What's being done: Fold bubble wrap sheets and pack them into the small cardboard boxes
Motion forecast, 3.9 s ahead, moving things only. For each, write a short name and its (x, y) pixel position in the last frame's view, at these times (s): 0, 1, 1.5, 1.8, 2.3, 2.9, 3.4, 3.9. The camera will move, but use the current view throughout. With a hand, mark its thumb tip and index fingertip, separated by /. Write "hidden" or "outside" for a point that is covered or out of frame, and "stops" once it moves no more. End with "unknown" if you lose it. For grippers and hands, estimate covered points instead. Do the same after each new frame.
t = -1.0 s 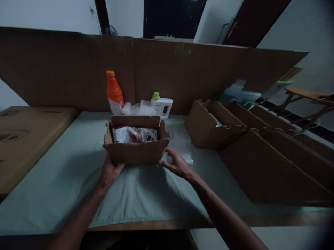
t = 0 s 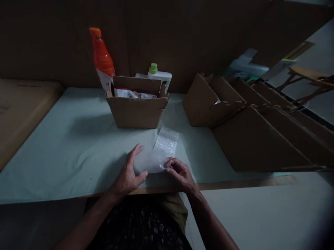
small cardboard box with snack bags: (137, 104) (137, 104) (137, 104) (137, 104) (137, 104) (137, 104) (137, 104) (134, 128)
bubble wrap sheet: (150, 161) (143, 167) (140, 162) (140, 160) (140, 161) (135, 170) (160, 158) (176, 100)
bubble wrap sheet: (167, 142) (142, 152) (140, 154) (140, 153) (141, 156) (136, 170) (161, 158) (177, 101)
left hand: (144, 170)/(140, 149) (138, 174)/(140, 154) (133, 180)/(138, 170) (134, 175)/(137, 165) (134, 163)/(136, 156) (135, 169)/(133, 160) (129, 118)/(128, 101) (110, 148)/(120, 147)
right hand: (168, 168)/(166, 168) (156, 187)/(153, 171) (149, 179)/(144, 172) (148, 180)/(143, 174) (146, 175)/(142, 166) (143, 172)/(144, 159) (164, 158)/(164, 157) (163, 110)/(165, 105)

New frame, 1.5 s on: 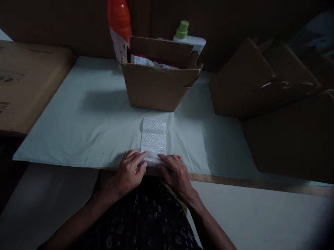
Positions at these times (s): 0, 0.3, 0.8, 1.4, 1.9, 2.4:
small cardboard box with snack bags: (158, 78) (158, 78) (158, 78) (158, 78) (158, 78) (152, 106)
bubble wrap sheet: (153, 146) (153, 144) (153, 144) (147, 153) (176, 145) (221, 69)
bubble wrap sheet: (154, 138) (153, 137) (154, 140) (148, 153) (176, 145) (218, 78)
left hand: (144, 162)/(150, 153) (146, 158)/(149, 148) (145, 146)/(148, 139) (148, 152)/(145, 142) (147, 94)/(147, 70) (124, 127)/(135, 127)
right hand: (160, 164)/(156, 156) (159, 164)/(154, 158) (157, 159)/(154, 150) (155, 156)/(158, 143) (182, 145)/(181, 144) (204, 79)/(207, 72)

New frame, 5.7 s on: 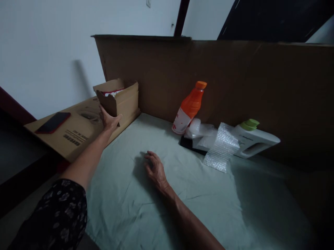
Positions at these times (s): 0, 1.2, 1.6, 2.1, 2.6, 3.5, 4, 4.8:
small cardboard box with white carton: hidden hidden outside hidden (227, 223) (194, 169) (208, 178) (208, 178)
bubble wrap sheet: (222, 147) (222, 147) (222, 147) (222, 147) (222, 147) (244, 153) (262, 245) outside
right hand: (146, 165)/(143, 158) outside/(187, 244) outside unknown

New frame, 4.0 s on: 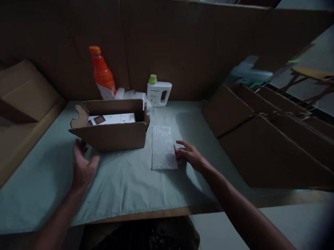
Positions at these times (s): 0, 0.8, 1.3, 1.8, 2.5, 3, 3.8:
bubble wrap sheet: (163, 147) (157, 164) (155, 171) (153, 176) (145, 186) (147, 181) hidden
left hand: (99, 154)/(82, 139) (150, 178)/(155, 167) (146, 190)/(152, 180) (148, 192)/(152, 182) (139, 191)/(134, 175) (131, 183)/(132, 170) (113, 164)/(116, 160)
right hand: (172, 150)/(173, 142) (174, 192)/(169, 187) (164, 188)/(157, 185) (163, 189)/(157, 186) (152, 188)/(148, 181) (156, 179)/(155, 178) (137, 113)/(135, 114)

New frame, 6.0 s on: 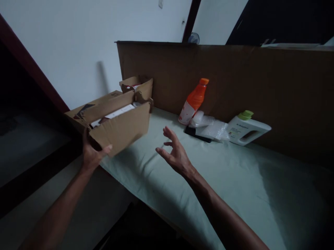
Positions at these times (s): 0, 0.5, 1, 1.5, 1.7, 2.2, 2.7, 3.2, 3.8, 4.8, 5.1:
small cardboard box with red packets: outside outside outside outside outside outside (243, 190) (252, 156) (249, 153) stops
long bubble wrap strip: (197, 119) (197, 119) (197, 119) (197, 119) (197, 119) (197, 119) (197, 119) (197, 119) (199, 116) (219, 191) (211, 192)
right hand: (157, 148)/(165, 127) (200, 186)/(200, 172) (205, 204)/(201, 195) outside outside outside (266, 232)/(261, 232) (254, 185)/(255, 181) (251, 186)/(252, 184) (249, 207)/(231, 197) (238, 207)/(231, 198)

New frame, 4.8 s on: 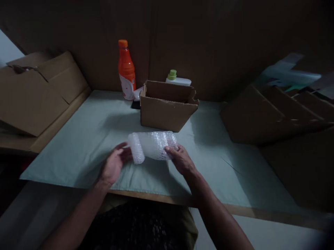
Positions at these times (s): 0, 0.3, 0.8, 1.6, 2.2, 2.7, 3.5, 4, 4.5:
long bubble wrap strip: (152, 146) (151, 150) (154, 156) (157, 156) (156, 162) (145, 171) (146, 154) (147, 154) (147, 159)
left hand: (121, 150)/(125, 145) (155, 165)/(158, 152) (116, 151)/(117, 153) (143, 118)/(141, 107) (127, 151)/(127, 154) (129, 189)/(131, 182) (127, 187)/(134, 177) (133, 175)/(139, 172) (135, 171)/(137, 165)
right hand: (166, 148)/(162, 146) (167, 151)/(168, 147) (188, 155)/(189, 149) (174, 119)/(177, 116) (190, 153)/(191, 152) (158, 135)/(156, 124) (153, 168)/(154, 155) (150, 179)/(152, 163) (152, 184)/(151, 175)

